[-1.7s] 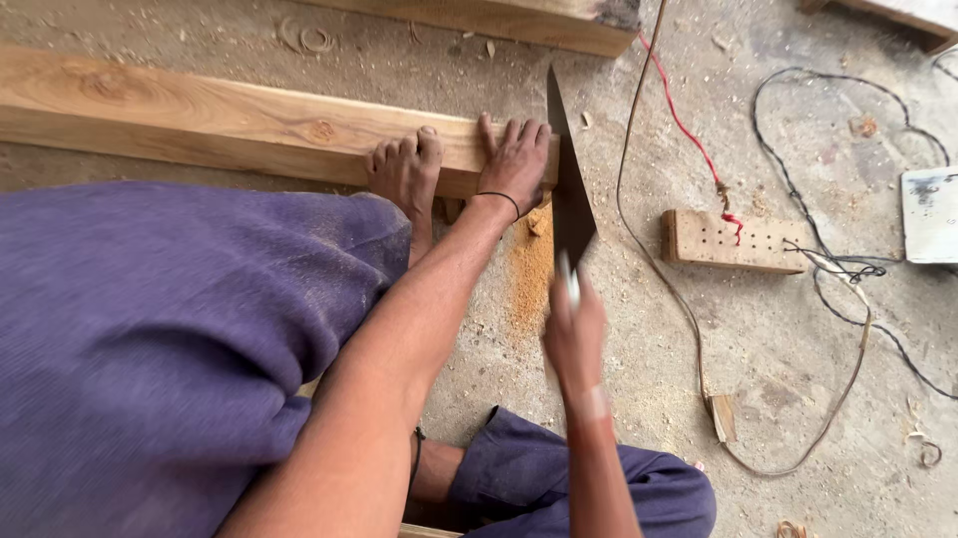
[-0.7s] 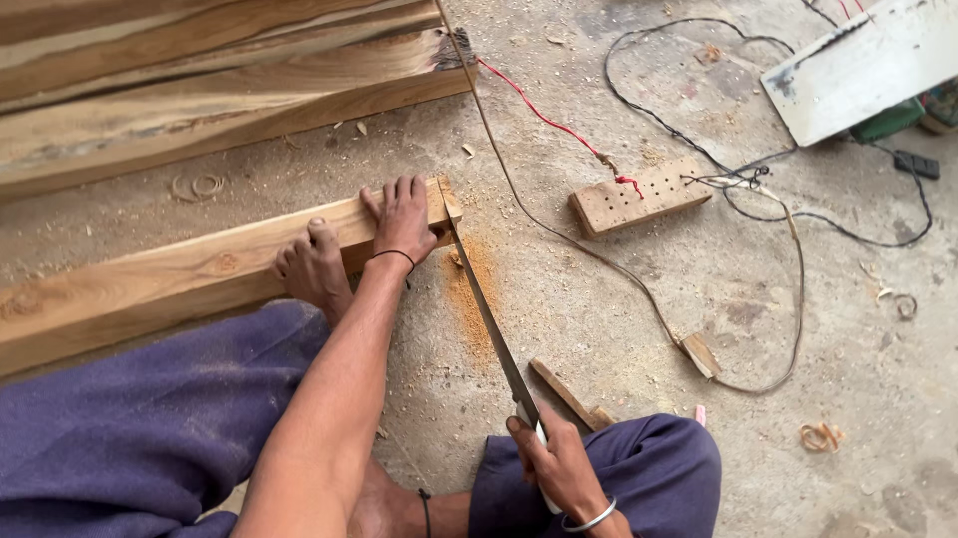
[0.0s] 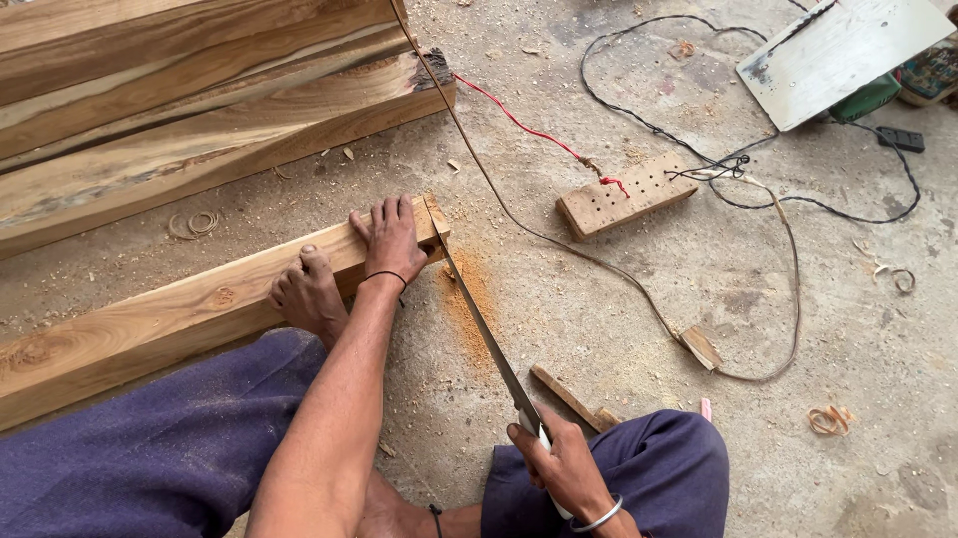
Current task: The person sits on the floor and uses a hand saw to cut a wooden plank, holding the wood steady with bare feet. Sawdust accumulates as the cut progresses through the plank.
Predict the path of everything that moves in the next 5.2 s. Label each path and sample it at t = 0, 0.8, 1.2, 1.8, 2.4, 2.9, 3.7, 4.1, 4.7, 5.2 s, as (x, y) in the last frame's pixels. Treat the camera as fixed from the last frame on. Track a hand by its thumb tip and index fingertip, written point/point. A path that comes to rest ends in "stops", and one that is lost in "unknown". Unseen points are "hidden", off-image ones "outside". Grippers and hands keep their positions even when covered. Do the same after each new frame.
hand saw with white handle: (497, 353) (500, 354) (499, 354) (501, 355) (502, 356) (503, 358) (506, 327) (454, 246) (437, 219) (465, 278)
left hand: (409, 252)/(404, 196) (414, 249)/(407, 194) (421, 250)/(409, 194) (413, 250)/(408, 194) (418, 251)/(409, 195) (418, 250)/(408, 195) (432, 253)/(410, 200) (420, 242)/(408, 193) (431, 250)/(411, 196) (421, 234)/(415, 192)
right hand: (512, 428)/(519, 440) (513, 423)/(523, 442) (513, 421)/(523, 440) (514, 422)/(523, 440) (516, 421)/(517, 430) (515, 422)/(523, 440) (540, 411)/(541, 375) (476, 302)/(478, 284) (458, 270)/(459, 265) (495, 344)/(480, 310)

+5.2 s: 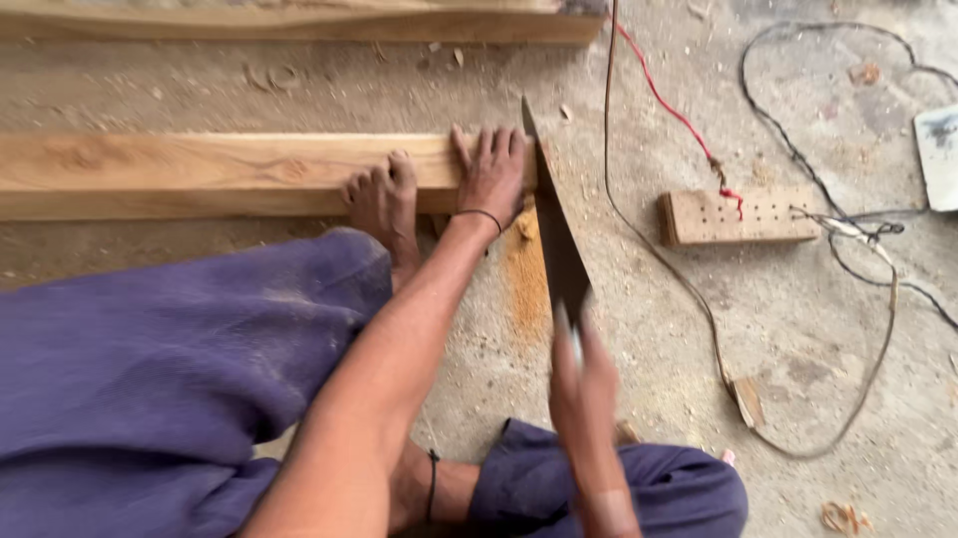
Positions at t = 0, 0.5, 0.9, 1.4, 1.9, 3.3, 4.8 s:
hand saw with white handle: (558, 247) (587, 348) (561, 254) (550, 176) (564, 265) (551, 178) (577, 312)
left hand: (503, 173)/(516, 125) (517, 199)/(512, 131) (511, 192)/(514, 127) (493, 176)/(517, 125) (514, 182)/(519, 135) (497, 167)/(520, 116) (522, 192)/(521, 130)
right hand: (565, 327)/(559, 285) (594, 447)/(606, 417) (550, 338)/(557, 297) (548, 243)/(546, 246) (573, 373)/(567, 321) (549, 250)/(545, 256) (571, 405)/(568, 390)

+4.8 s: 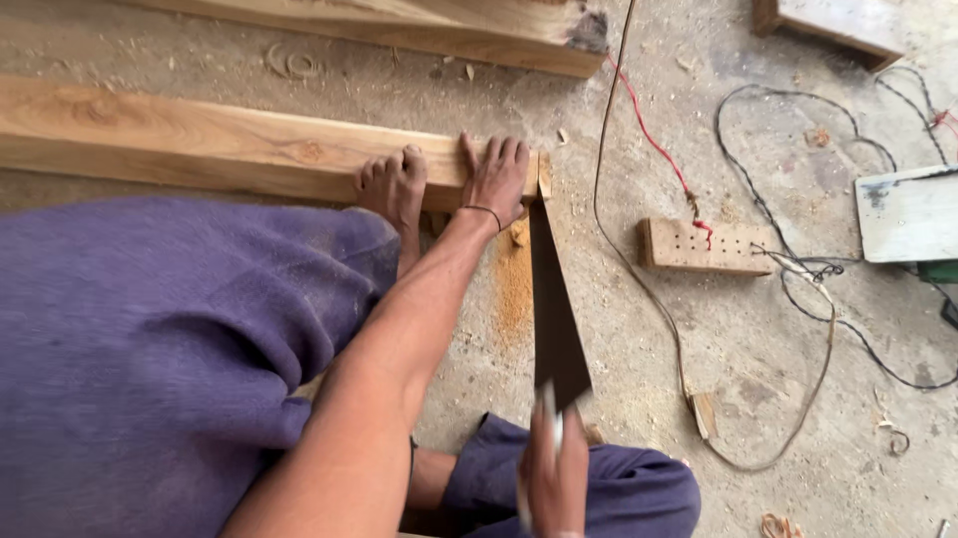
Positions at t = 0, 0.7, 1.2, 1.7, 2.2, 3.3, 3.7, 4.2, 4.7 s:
hand saw with white handle: (555, 321) (548, 222) (571, 343) (569, 330) (553, 240) (547, 195) (569, 343) (560, 290) (549, 205)
left hand: (513, 205)/(518, 148) (503, 182)/(519, 138) (523, 213)/(518, 148) (520, 208)/(521, 142) (499, 176)/(526, 131) (501, 174)/(522, 138) (520, 216)/(519, 146) (514, 208)/(516, 146) (512, 194)/(519, 138)
right hand: (543, 408)/(540, 395) (543, 299)/(542, 288) (572, 442)/(576, 404) (564, 433)/(557, 381) (552, 342)/(550, 279) (541, 266)/(533, 264) (582, 453)/(591, 416) (550, 396)/(542, 358) (539, 287)/(536, 287)

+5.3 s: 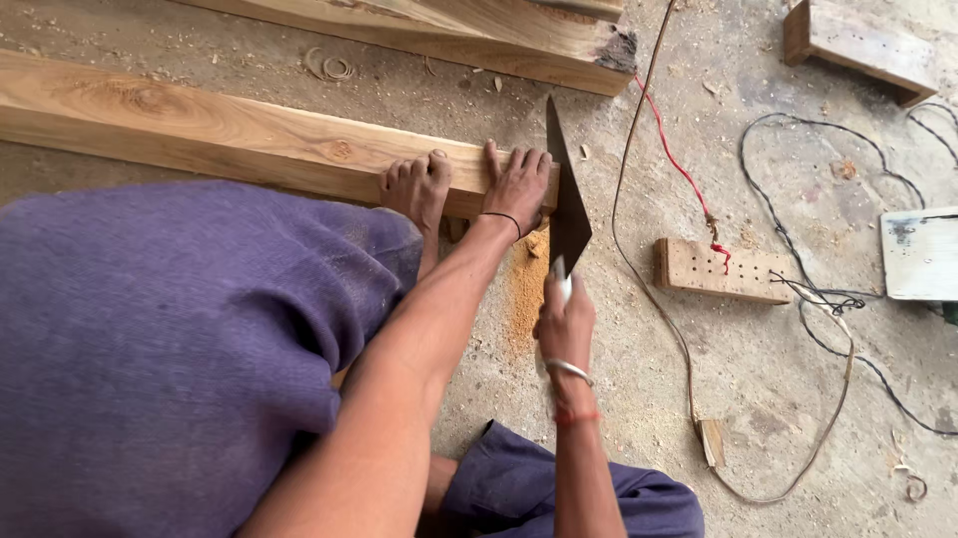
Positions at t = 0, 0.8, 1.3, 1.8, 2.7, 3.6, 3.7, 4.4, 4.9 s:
hand saw with white handle: (567, 206) (577, 321) (569, 231) (570, 213) (572, 276) (572, 314) (566, 236) (568, 212) (582, 303)
left hand: (523, 180)/(551, 140) (537, 218)/(544, 154) (533, 214)/(545, 153) (524, 186)/(548, 151) (535, 211)/(544, 153) (539, 220)/(542, 158) (528, 201)/(544, 152) (533, 206)/(540, 154) (540, 222)/(542, 157)
right hand: (553, 285)/(545, 287) (566, 442)/(564, 390) (557, 311)/(550, 318) (560, 293)/(551, 305) (560, 375)/(559, 335) (565, 436)/(559, 386) (554, 312)/(552, 320) (556, 271)/(547, 281) (583, 409)/(573, 365)

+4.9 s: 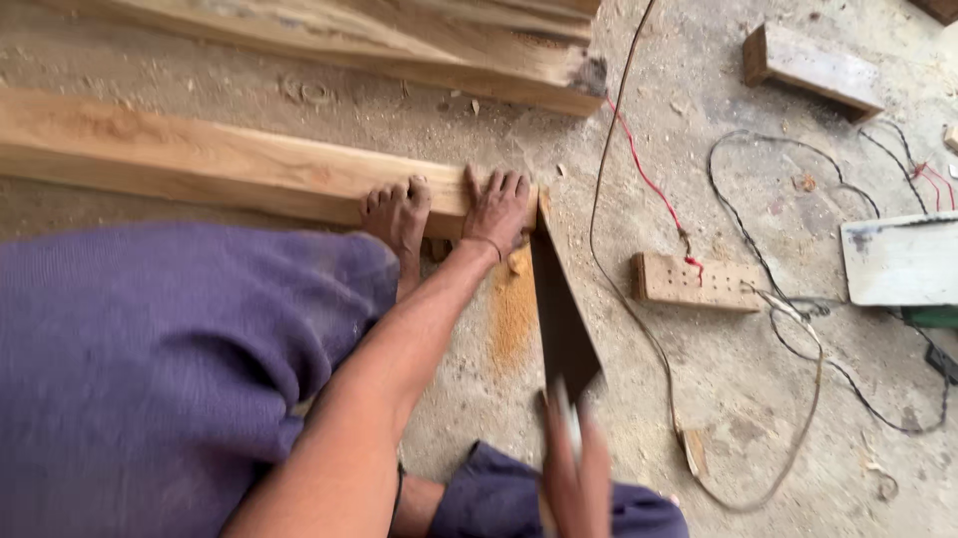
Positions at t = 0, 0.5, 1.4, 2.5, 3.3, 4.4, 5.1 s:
hand saw with white handle: (563, 321) (563, 388) (550, 362) (543, 223) (551, 302) (544, 244) (543, 233)
left hand: (519, 241)/(519, 177) (518, 243)/(520, 174) (509, 235)/(518, 175) (502, 207)/(522, 173) (507, 228)/(521, 178) (498, 208)/(523, 172) (497, 214)/(521, 172)
right hand: (567, 427)/(555, 384) (558, 482)/(566, 449) (554, 461)/(552, 433) (539, 296)/(534, 290) (541, 401)/(544, 355) (543, 336)/(545, 296) (532, 306)/(534, 299)

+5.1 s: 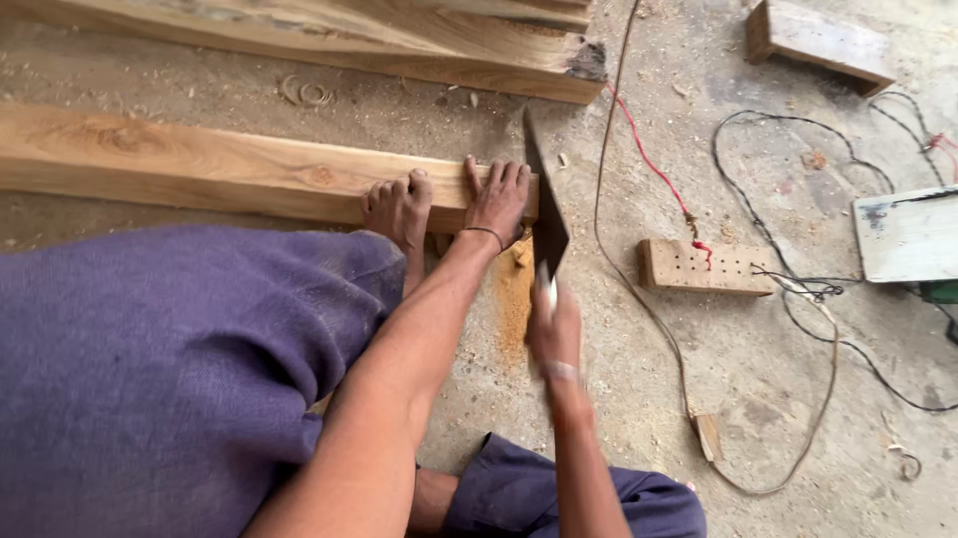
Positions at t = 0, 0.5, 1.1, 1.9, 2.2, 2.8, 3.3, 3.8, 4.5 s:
hand saw with white handle: (548, 221) (550, 252) (565, 304) (544, 209) (553, 354) (569, 316) (569, 358) (555, 272) (561, 358)
left hand: (501, 206)/(523, 162) (501, 198)/(524, 162) (509, 217)/(520, 168) (505, 196)/(526, 157) (515, 230)/(521, 169) (515, 224)/(520, 177) (521, 238)/(520, 171) (513, 221)/(524, 165) (517, 232)/(520, 169)
right hand: (539, 295)/(541, 289) (546, 333)/(545, 307) (559, 392)/(552, 361) (535, 291)/(531, 294) (543, 449)/(547, 430) (577, 411)/(569, 376) (568, 472)/(568, 418) (560, 375)/(556, 316) (566, 451)/(570, 413)

